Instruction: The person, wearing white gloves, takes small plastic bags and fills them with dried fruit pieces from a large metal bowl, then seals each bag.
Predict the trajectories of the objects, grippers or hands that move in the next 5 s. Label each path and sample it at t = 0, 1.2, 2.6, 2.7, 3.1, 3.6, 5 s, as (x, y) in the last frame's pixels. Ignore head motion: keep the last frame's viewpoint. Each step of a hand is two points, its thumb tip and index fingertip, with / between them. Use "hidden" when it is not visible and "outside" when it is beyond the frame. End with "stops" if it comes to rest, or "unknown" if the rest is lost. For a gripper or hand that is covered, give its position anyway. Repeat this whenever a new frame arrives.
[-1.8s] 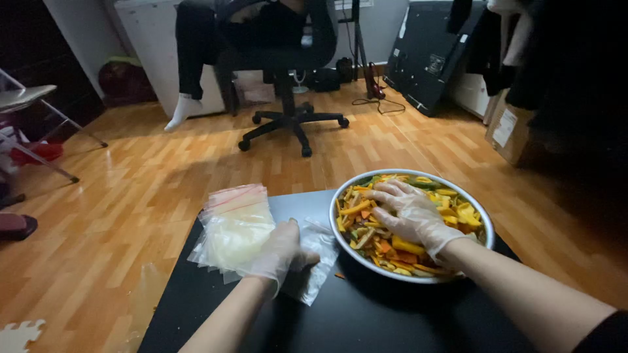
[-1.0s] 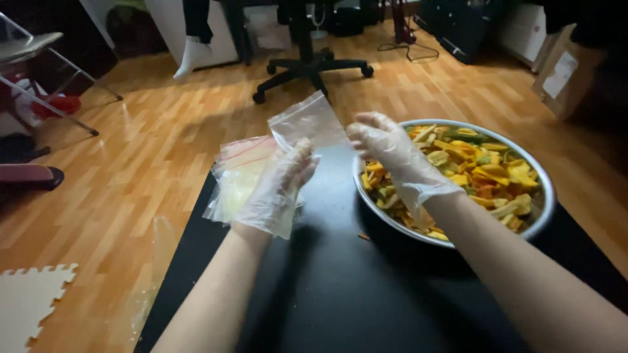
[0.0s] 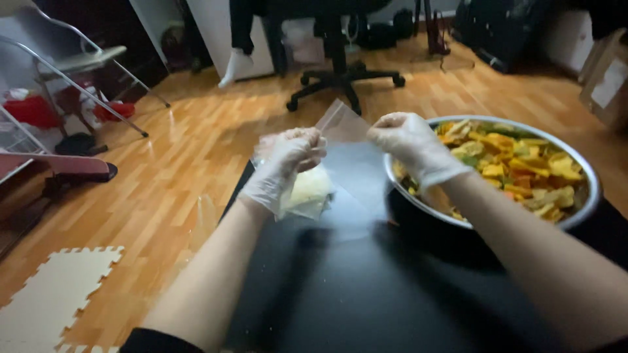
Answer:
small clear zip bag: (341, 132) (350, 174) (350, 168) (351, 168) (353, 169) (352, 168) (340, 158)
left hand: (325, 132)/(320, 136) (334, 128)/(340, 140) (338, 126)/(339, 137) (340, 132)/(342, 138) (340, 137)/(343, 139) (342, 143)/(342, 137) (344, 193)/(336, 112)
right hand: (366, 137)/(365, 132) (340, 144)/(344, 143) (341, 142)/(341, 141) (345, 140)/(345, 139) (346, 141)/(345, 143) (344, 142)/(345, 143) (348, 146)/(349, 160)

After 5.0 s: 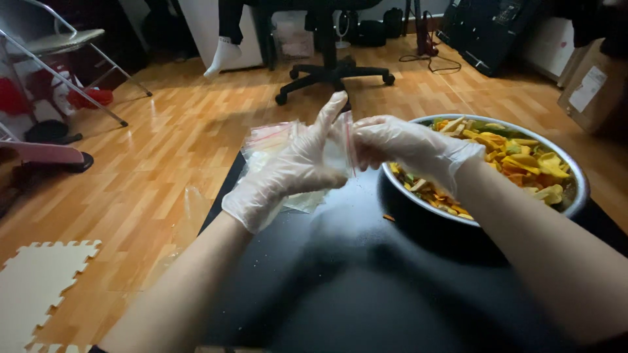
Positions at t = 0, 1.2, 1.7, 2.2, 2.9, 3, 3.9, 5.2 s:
small clear zip bag: (339, 149) (344, 169) (351, 163) (351, 168) (355, 163) (355, 163) hidden (358, 161)
left hand: (342, 185)/(336, 99) (362, 193)/(347, 113) (386, 159)/(349, 129) (378, 131)/(366, 142) (356, 175)/(363, 120) (359, 176)/(363, 124) (388, 191)/(379, 169) (371, 166)/(364, 132)
right hand: (347, 137)/(348, 150) (355, 131)/(352, 147) (361, 107)/(334, 148) (372, 102)/(334, 144) (354, 98)/(345, 131) (350, 95)/(337, 134) (343, 96)/(337, 133) (377, 90)/(341, 144)

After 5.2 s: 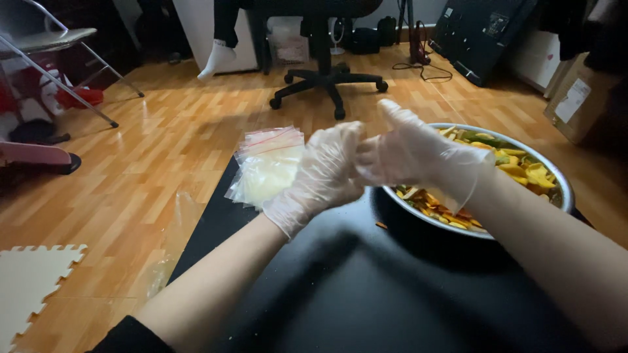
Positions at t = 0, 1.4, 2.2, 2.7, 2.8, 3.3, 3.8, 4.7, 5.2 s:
small clear zip bag: (353, 167) (363, 176) (362, 175) (363, 172) (364, 171) (361, 170) (362, 174) stops
long pale dried fruit stick: hidden hidden hidden (402, 154) (405, 143) (386, 132) hidden hidden hidden
left hand: (365, 172)/(359, 139) (383, 187)/(371, 146) (381, 184)/(368, 144) (384, 180)/(371, 141) (386, 180)/(372, 141) (387, 175)/(371, 138) (392, 146)/(369, 135) (372, 124)/(365, 142) (378, 124)/(367, 141)
right hand: (373, 98)/(337, 150) (377, 146)/(380, 140) (381, 152)/(383, 143) (410, 150)/(411, 145) (418, 133)/(421, 132) (403, 120)/(398, 121) (416, 153)/(420, 144) (393, 171)/(388, 159) (411, 170)/(402, 155)

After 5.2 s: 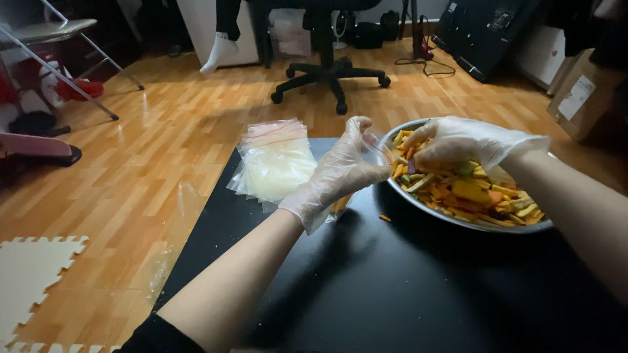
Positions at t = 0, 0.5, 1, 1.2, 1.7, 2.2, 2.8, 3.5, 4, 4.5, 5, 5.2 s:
broad orange dried fruit slice: hidden (399, 111) (367, 144) hidden hidden hidden hidden hidden hidden hidden hidden hidden
left hand: (382, 117)/(370, 134) (385, 121)/(371, 134) (392, 125)/(374, 134) (389, 126)/(371, 134) (392, 131)/(371, 134) (391, 137)/(369, 135) (386, 141)/(362, 131) (388, 147)/(362, 129) (387, 151)/(362, 127) (386, 156)/(361, 125) (390, 155)/(366, 119) (393, 143)/(368, 125)
right hand: (414, 164)/(406, 150) (403, 98)/(406, 110) (354, 130)/(372, 136) (384, 130)/(396, 135) (391, 170)/(401, 167) (393, 102)/(396, 109) (388, 167)/(394, 162) (386, 143)/(396, 151) (396, 135)/(404, 138) (384, 145)/(392, 147) (379, 86)/(391, 89) (385, 92)/(400, 104)

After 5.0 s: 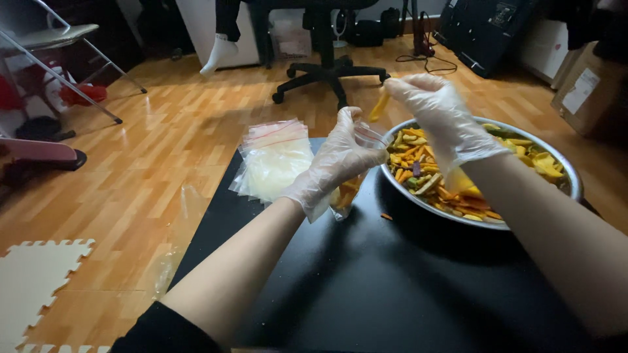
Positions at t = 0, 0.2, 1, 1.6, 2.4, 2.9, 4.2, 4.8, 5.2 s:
small clear zip bag: (355, 173) (359, 176) (377, 176) (376, 176) (371, 176) (372, 175) (373, 176) (367, 176) (367, 178)
left hand: (390, 153)/(364, 118) (392, 141)/(368, 125) (395, 114)/(401, 127) (385, 111)/(383, 124) (391, 115)/(387, 124) (381, 112)/(371, 126) (383, 118)/(382, 128) (399, 159)/(379, 118) (388, 122)/(377, 128)
right hand: (376, 85)/(389, 88) (382, 91)/(398, 103) (463, 123)/(462, 120) (433, 134)/(454, 134) (418, 124)/(429, 117) (409, 119)/(411, 117) (424, 146)/(432, 141) (431, 160)/(435, 151) (430, 146)/(425, 140)

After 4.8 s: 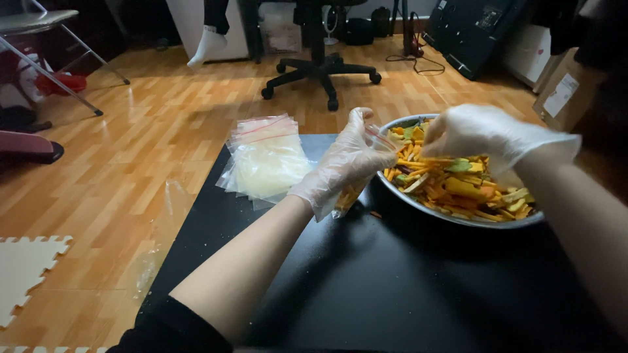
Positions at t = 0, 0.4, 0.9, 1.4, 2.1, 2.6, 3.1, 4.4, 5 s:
left hand: (393, 157)/(374, 115) (383, 120)/(371, 125) (380, 128)/(373, 126) (398, 158)/(378, 121) (394, 157)/(372, 120) (378, 124)/(370, 121) (393, 161)/(370, 120) stops
right hand: (425, 159)/(428, 150) (424, 145)/(419, 139) (406, 148)/(401, 137) (405, 118)/(409, 109) (402, 141)/(408, 137) (375, 100)/(382, 111) (380, 142)/(388, 139) (401, 133)/(411, 136) (383, 153)/(392, 147)

